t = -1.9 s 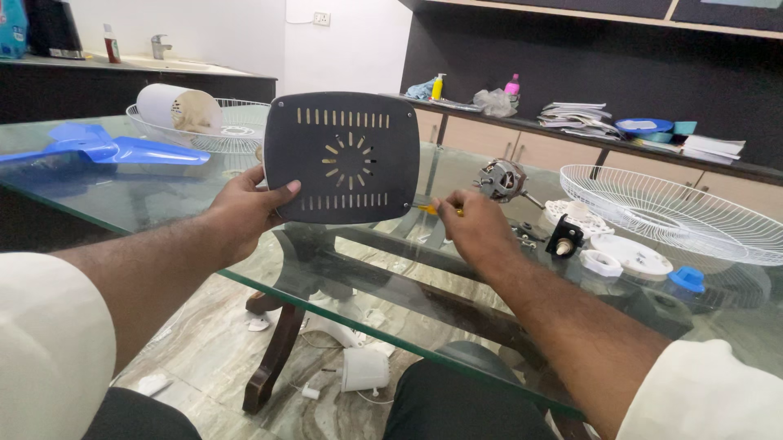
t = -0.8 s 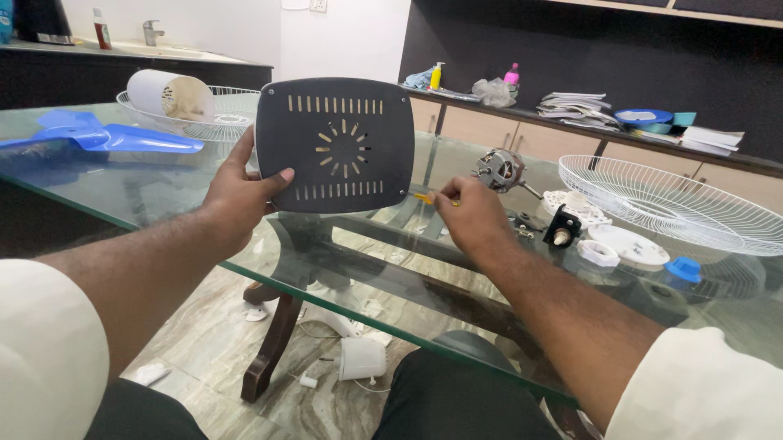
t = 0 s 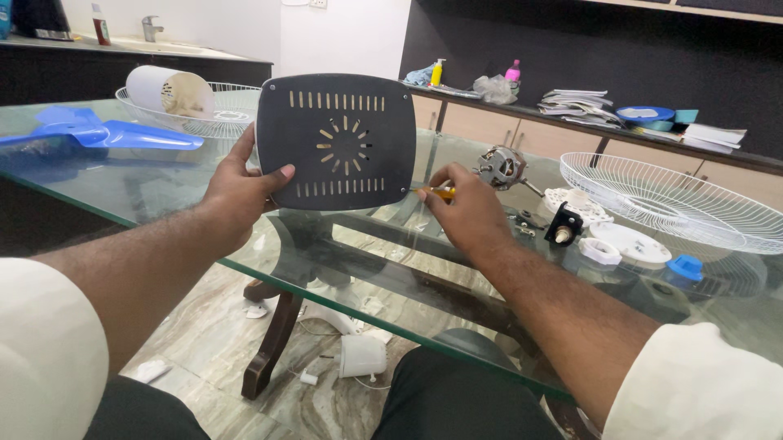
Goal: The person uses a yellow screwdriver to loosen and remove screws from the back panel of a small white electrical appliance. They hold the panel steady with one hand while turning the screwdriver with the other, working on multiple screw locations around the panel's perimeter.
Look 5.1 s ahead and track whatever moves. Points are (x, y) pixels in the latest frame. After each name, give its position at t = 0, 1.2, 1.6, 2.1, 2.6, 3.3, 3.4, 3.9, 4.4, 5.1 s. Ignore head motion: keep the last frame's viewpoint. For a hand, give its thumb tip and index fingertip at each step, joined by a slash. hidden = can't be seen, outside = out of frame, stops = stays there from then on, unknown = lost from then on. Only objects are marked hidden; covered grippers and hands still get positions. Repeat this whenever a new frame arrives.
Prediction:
yellow screwdriver: (436, 192) (416, 170) (408, 176) (405, 177) (415, 176) stops
right hand: (419, 193)/(435, 188) (403, 189)/(418, 185) (409, 192)/(418, 187) (410, 199)/(418, 186) (407, 187)/(423, 187) (411, 193)/(420, 182) (414, 197)/(418, 188) (407, 189)/(417, 184) stops

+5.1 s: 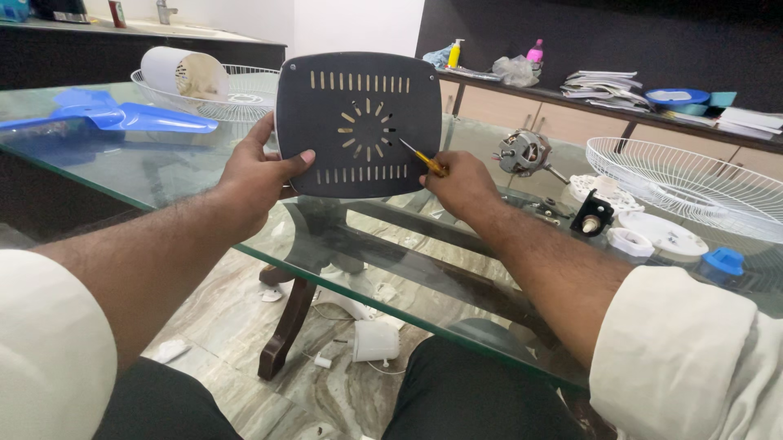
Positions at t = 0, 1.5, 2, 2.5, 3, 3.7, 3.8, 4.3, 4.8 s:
white fan base with dark vented panel: (358, 125) (355, 125) (354, 126) (355, 125) (347, 127) (353, 126) (354, 125) (379, 105) (378, 114)
yellow screwdriver: (427, 161) (506, 180) (511, 172) (505, 175) (442, 137) (400, 180) (413, 163) (418, 154) (434, 146)
left hand: (307, 158)/(279, 114) (304, 159)/(274, 116) (303, 158)/(274, 117) (304, 158)/(274, 117) (297, 157)/(264, 115) (311, 84)/(302, 69) (307, 84)/(297, 69) (326, 126)/(312, 122) (352, 180)/(333, 170)
right hand: (421, 180)/(433, 175) (504, 205)/(515, 187) (506, 194)/(518, 182) (499, 199)/(512, 184) (441, 153)/(446, 146) (402, 192)/(405, 195) (413, 177)/(413, 182) (418, 168)/(415, 174) (432, 160)/(434, 155)

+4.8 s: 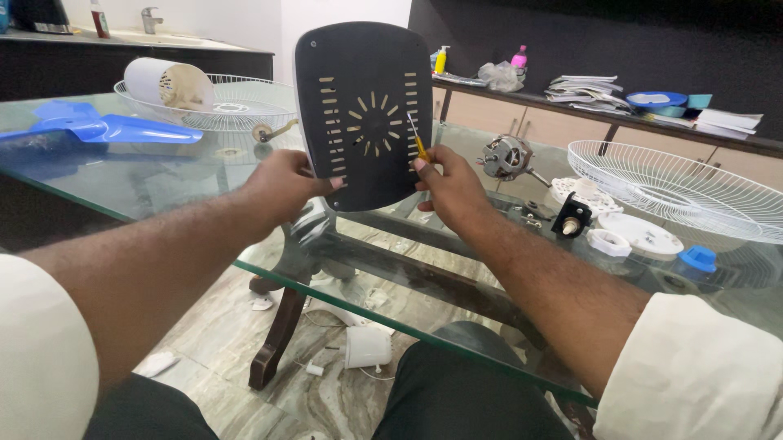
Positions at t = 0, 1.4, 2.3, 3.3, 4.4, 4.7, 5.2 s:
white fan base with dark vented panel: (365, 117) (361, 132) stops
yellow screwdriver: (421, 148) (383, 170) (348, 207) (353, 209) (363, 207) (356, 206) (355, 203)
small silver screw: (313, 43) (313, 43) (318, 198) (324, 199) (330, 202) stops
left hand: (340, 183)/(322, 174) (317, 180)/(316, 173) (314, 175)/(304, 164) (319, 180)/(308, 169) (323, 186)/(311, 169) stops
right hand: (419, 162)/(422, 156) (388, 187)/(394, 183) (353, 202)/(358, 226) (361, 200)/(358, 229) (371, 197)/(364, 227) (356, 200)/(368, 224) (355, 211)/(373, 211)

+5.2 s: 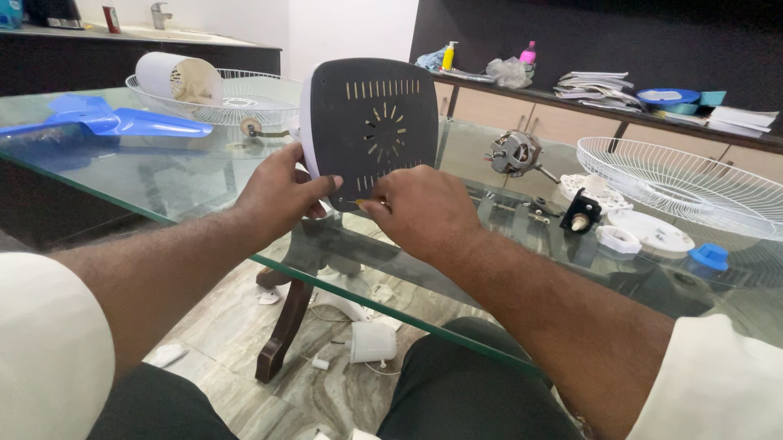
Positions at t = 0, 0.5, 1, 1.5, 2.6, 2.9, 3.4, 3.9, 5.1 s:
yellow screwdriver: (365, 203) (373, 198) (371, 199) (370, 202) (375, 197) stops
right hand: (365, 211)/(382, 211) (368, 210)/(377, 198) (383, 195)/(376, 200) (375, 192)/(382, 222) (362, 202)/(385, 203) (378, 202)/(380, 190) (372, 177)/(384, 204) (367, 206)/(385, 198) (370, 199)/(389, 201)

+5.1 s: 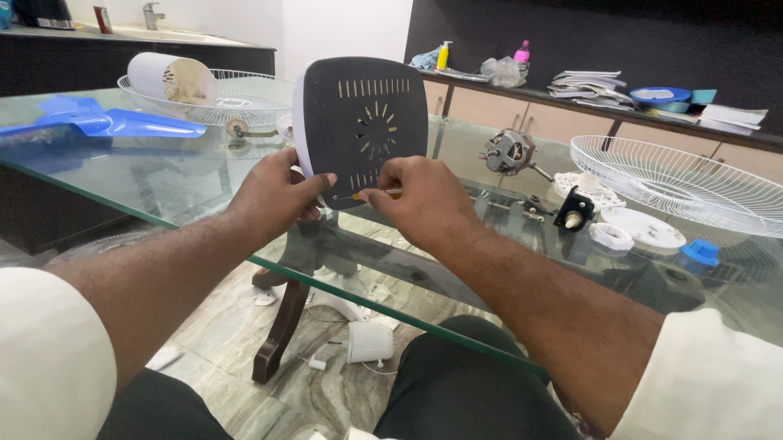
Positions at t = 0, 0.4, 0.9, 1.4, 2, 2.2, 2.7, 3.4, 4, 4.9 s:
left hand: (329, 179)/(316, 172) (330, 179)/(316, 172) (328, 180)/(315, 173) (329, 179)/(314, 170) (326, 177)/(316, 169) (327, 178)/(318, 169) (328, 177)/(318, 168) (327, 178)/(315, 170) (326, 177)/(315, 168) (329, 205)/(321, 172)
right hand: (363, 197)/(382, 200) (354, 197)/(385, 204) (360, 203)/(374, 194) (375, 192)/(378, 197) (367, 199)/(363, 190) (356, 183)/(372, 209) (355, 198)/(378, 205) (361, 184)/(379, 206) (364, 186)/(373, 188) (367, 193)/(378, 188)

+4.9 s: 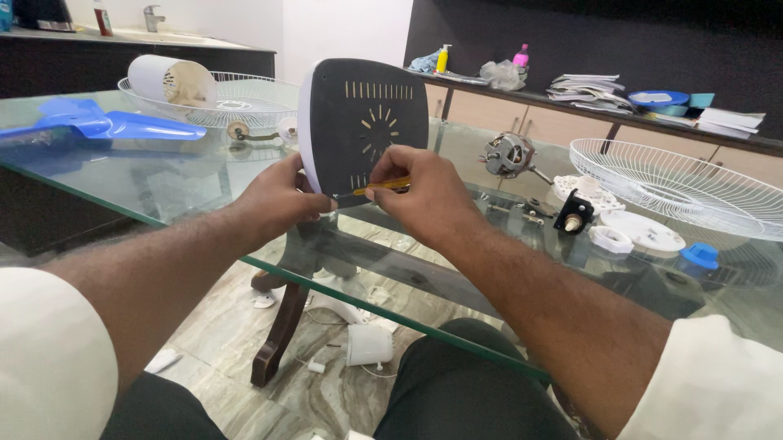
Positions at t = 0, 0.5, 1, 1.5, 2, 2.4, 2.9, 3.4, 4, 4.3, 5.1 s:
yellow screwdriver: (373, 188) (370, 192) (373, 191) (374, 189) (372, 204) (374, 204) (356, 181) (352, 180) (423, 165) (501, 175) (500, 179)
small silver screw: (335, 197) (334, 196) (335, 197) (336, 198) (335, 197) (336, 197) (337, 197) hidden hidden hidden (491, 200)
left hand: (330, 208)/(322, 175) (331, 206)/(321, 177) (333, 205)/(322, 178) (340, 210)/(325, 178) (340, 210)/(323, 181) (339, 209)/(325, 182) (339, 208)/(325, 182) (341, 205)/(325, 179) (334, 209)/(325, 177) (315, 196)/(317, 169) (299, 190)/(304, 160)
right hand: (368, 196)/(379, 191) (361, 184)/(381, 196) (358, 189)/(379, 192) (368, 195)/(378, 190) (386, 213)/(382, 203) (387, 218)/(387, 212) (342, 201)/(358, 204) (341, 199)/(350, 203) (425, 193)/(424, 188) (493, 196)/(499, 190) (494, 203)/(499, 188)

